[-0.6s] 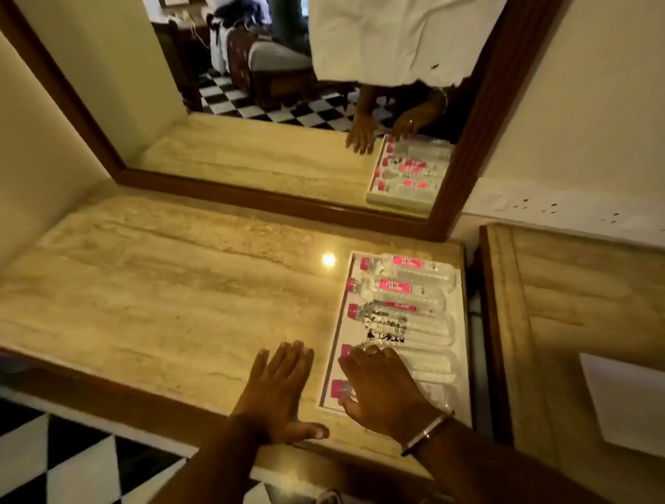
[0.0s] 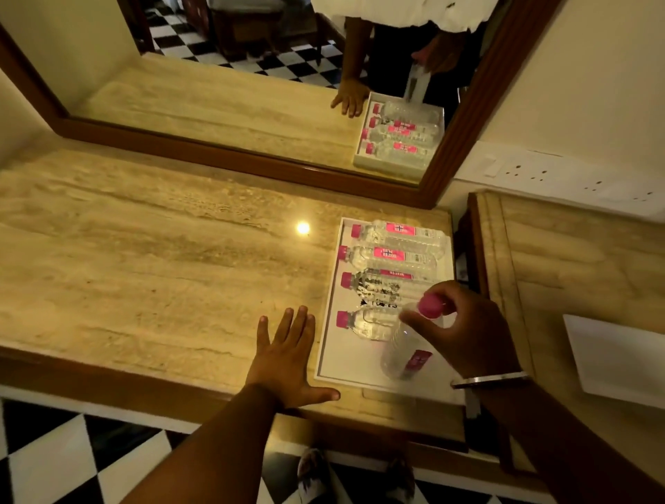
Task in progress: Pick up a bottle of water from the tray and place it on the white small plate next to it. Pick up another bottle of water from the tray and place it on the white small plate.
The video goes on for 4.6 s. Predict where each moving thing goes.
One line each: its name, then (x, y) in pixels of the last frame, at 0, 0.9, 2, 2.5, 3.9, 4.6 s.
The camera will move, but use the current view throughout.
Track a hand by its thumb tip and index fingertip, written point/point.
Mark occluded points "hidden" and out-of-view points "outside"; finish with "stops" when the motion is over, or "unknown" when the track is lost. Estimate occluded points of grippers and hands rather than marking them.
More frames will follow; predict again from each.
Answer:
clear water bottle with pink cap: (412, 340) outside outside (654, 346) stops
clear water bottle with pink cap: (382, 323) (382, 323) (382, 323) (382, 323) (397, 328) (414, 324)
left hand: (339, 395)/(308, 322) (566, 390)/(499, 291) (636, 431)/(567, 332) (630, 432)/(558, 334) (323, 391)/(302, 317) (323, 392)/(302, 318)
right hand: (401, 318)/(425, 303) outside outside outside (346, 327)/(349, 317) (425, 300)/(443, 300)

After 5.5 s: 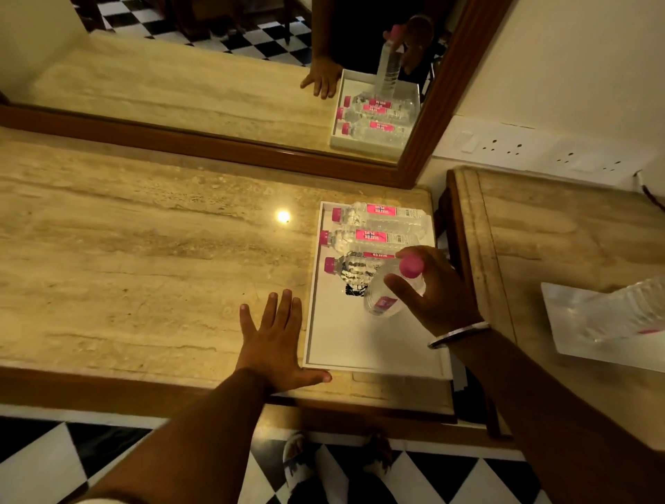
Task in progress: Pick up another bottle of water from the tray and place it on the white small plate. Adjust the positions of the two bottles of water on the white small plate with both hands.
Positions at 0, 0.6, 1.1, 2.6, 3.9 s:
clear water bottle with pink cap: (393, 286) (416, 322) outside outside outside
left hand: (331, 374)/(293, 298) (332, 374)/(292, 299) (445, 383)/(390, 284) (619, 415)/(546, 326) (654, 343)/(613, 313)
right hand: (386, 275)/(399, 257) (432, 296)/(434, 278) outside outside (643, 344)/outside

